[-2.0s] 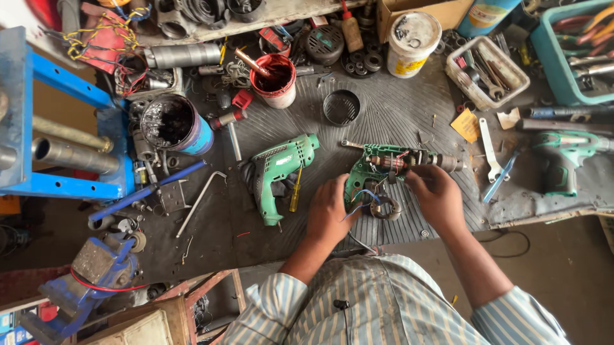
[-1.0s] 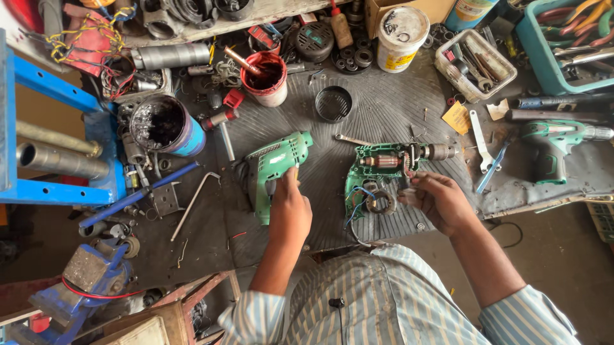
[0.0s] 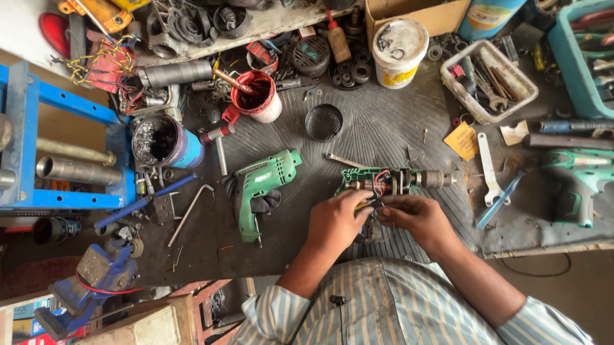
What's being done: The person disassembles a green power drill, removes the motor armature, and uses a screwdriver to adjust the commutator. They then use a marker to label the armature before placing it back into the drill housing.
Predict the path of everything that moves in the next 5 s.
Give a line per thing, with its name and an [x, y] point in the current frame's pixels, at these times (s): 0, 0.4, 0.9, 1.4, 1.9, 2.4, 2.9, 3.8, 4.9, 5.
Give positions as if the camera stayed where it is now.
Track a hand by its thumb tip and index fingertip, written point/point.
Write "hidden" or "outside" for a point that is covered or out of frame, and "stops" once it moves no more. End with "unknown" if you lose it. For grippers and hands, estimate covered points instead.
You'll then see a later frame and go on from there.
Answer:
yellow-handled screwdriver: [365, 204] [350, 212] [342, 217] [344, 227] [370, 244] [361, 234] [355, 218] [356, 180] [363, 186] [362, 187]
metal motor stator with wires: [370, 230] [369, 231] [368, 231] [363, 234] [367, 232] [369, 227] [374, 227] [376, 204] [382, 214] [382, 216]
left hand: [373, 208]/[370, 192] [370, 230]/[366, 206] [365, 234]/[367, 211] [367, 230]/[376, 217] [365, 267]/[373, 240] [364, 245]/[364, 229] [360, 227]/[362, 207] [359, 187]/[361, 168] [359, 190]/[363, 180] [360, 187]/[363, 182]
right hand: [389, 210]/[384, 202] [382, 229]/[382, 225] [381, 225]/[385, 218] [383, 217]/[371, 210] [397, 241]/[385, 234] [386, 227]/[373, 216] [381, 205]/[368, 198] [379, 165]/[364, 158] [377, 180]/[367, 172] [377, 182]/[367, 174]

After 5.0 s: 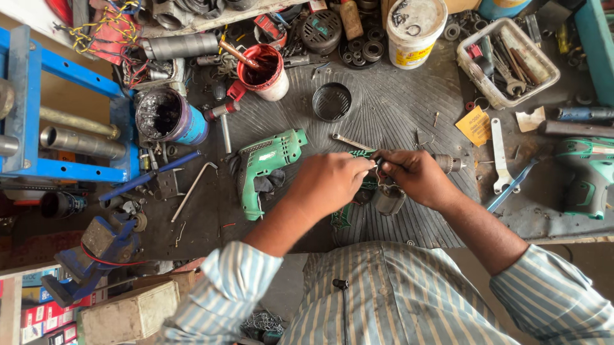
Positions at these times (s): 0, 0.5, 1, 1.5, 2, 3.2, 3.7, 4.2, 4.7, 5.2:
yellow-handled screwdriver: [374, 162] [371, 168] [370, 178] [375, 179] [381, 178] [371, 187] [381, 217] [368, 189] [373, 202] [377, 190]
left hand: [367, 170]/[371, 165] [372, 173]/[365, 166] [382, 178]/[374, 172] [367, 191]/[367, 178] [371, 194]/[374, 181] [392, 195]/[373, 181] [374, 195]/[370, 195] [379, 190]/[373, 191] [382, 199]/[371, 194] [372, 202]/[378, 184]
right hand: [385, 166]/[374, 158] [386, 168]/[374, 162] [388, 174]/[379, 168] [393, 170]/[382, 168] [391, 175]/[383, 172] [393, 181]/[382, 173] [383, 186]/[376, 179] [386, 185]/[381, 175] [388, 185]/[380, 179] [397, 178]/[384, 177]

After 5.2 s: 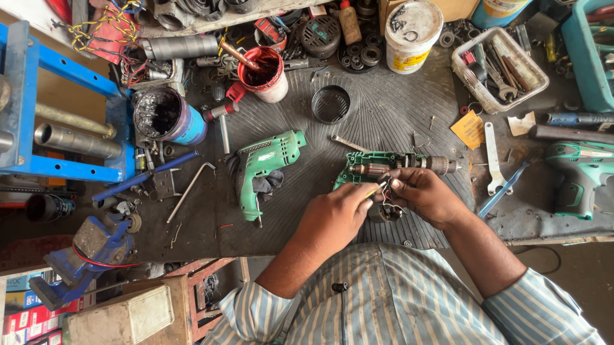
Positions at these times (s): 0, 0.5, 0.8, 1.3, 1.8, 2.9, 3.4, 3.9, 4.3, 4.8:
yellow-handled screwdriver: [374, 192] hidden hidden hidden [368, 197] [351, 209] [342, 207] [369, 201] [362, 188] [369, 167]
left hand: [369, 203]/[375, 186] [370, 203]/[376, 192] [372, 199]/[377, 186] [360, 200]/[365, 197] [385, 200]/[368, 193] [369, 212]/[367, 204] [360, 205]/[357, 205] [397, 213]/[380, 194] [382, 201]/[379, 189] [383, 175]/[382, 172]
right hand: [393, 181]/[381, 180] [388, 188]/[378, 182] [387, 185]/[377, 181] [381, 201]/[374, 198] [386, 194]/[378, 189] [398, 191]/[385, 188] [416, 192]/[397, 183] [409, 198]/[394, 184] [397, 198]/[392, 194] [399, 197]/[403, 180]

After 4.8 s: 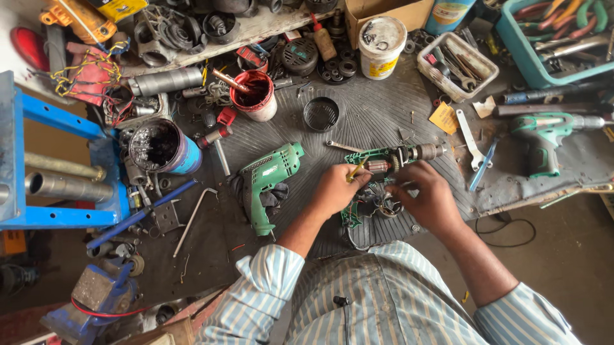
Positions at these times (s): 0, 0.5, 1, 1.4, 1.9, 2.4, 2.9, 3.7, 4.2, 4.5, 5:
yellow-handled screwdriver: [356, 171] [367, 182] [392, 197] [384, 193] [373, 187] [381, 184] [396, 189] [391, 195] stops
opened green drill with exposed armature: [380, 164] [390, 156] stops
left hand: [370, 176]/[368, 173] [389, 177]/[371, 163] [401, 194]/[392, 178] [393, 190]/[387, 185] [388, 185]/[381, 185] [389, 194]/[379, 178] [387, 202]/[390, 185] [384, 209]/[388, 191] [387, 208]/[390, 191] [385, 210]/[388, 195] [368, 196]/[369, 197]
right hand: [389, 192]/[389, 176] [407, 177]/[396, 179] [403, 175]/[393, 171] [402, 176]/[390, 173] [402, 184]/[389, 186] [406, 187]/[393, 182] [405, 186]/[394, 187] [398, 193]/[390, 193] [396, 191]/[391, 194] [395, 198]/[387, 196] [392, 199]/[384, 194]

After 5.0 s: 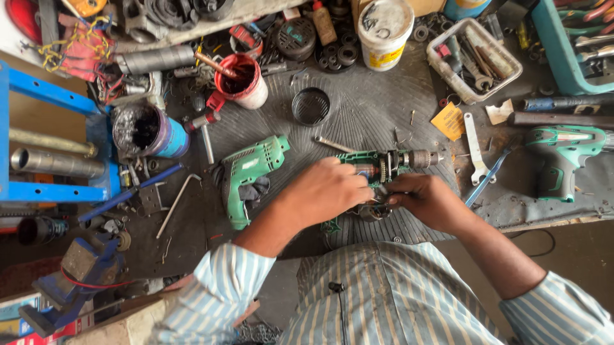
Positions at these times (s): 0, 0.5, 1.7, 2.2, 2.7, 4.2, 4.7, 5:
yellow-handled screwdriver: [387, 197] [385, 199] hidden [371, 194] [368, 207] [278, 171] [307, 191] [303, 209]
metal motor stator with wires: [374, 207] [381, 210] [375, 207] [381, 206] [382, 207] [374, 205] [393, 203] [417, 200]
left hand: [359, 197]/[361, 198] [376, 208]/[380, 197] [362, 185]/[365, 178] [380, 199]/[374, 192] [376, 212]/[372, 202] [294, 159]/[300, 162] [322, 182]/[320, 173] [323, 204]/[321, 196]
right hand: [389, 201]/[381, 194] [401, 197]/[391, 191] [393, 196]/[387, 188] [391, 195]/[390, 183] [385, 201]/[382, 189] [371, 220]/[376, 183] [390, 217]/[398, 191] [421, 197]/[419, 186]

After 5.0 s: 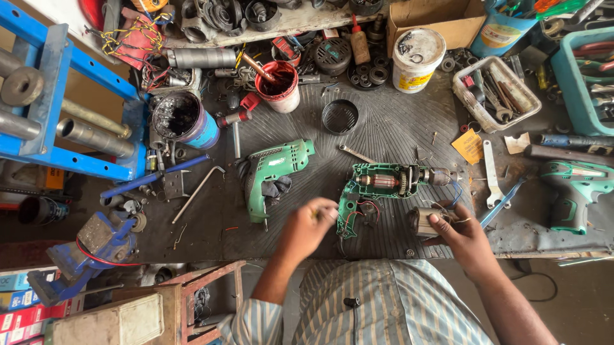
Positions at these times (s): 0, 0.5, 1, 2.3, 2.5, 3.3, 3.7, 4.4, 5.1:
yellow-handled screwdriver: [324, 212] [313, 194] [298, 199] stops
metal motor stator with wires: [429, 221] [389, 214] [406, 205] [392, 206] [392, 206] [399, 210] [405, 210] [415, 212] [406, 208]
blue marker pen: hidden hidden hidden [582, 246] [584, 244] [590, 254] [591, 271] [400, 256] [367, 214]
left hand: [338, 213]/[336, 206] [330, 206]/[308, 178] [368, 189]/[363, 157] [400, 222]/[386, 193] [382, 217]/[369, 194] [388, 220]/[382, 202] [387, 220]/[385, 204] [415, 250]/[418, 224] [386, 211]/[380, 200]
right hand: [433, 219]/[431, 208] [396, 218]/[399, 198] [415, 204]/[420, 193] [558, 225]/[576, 234] [565, 230]/[586, 246] outside outside/[575, 271] [423, 246]/[423, 230] [403, 226]/[414, 196]

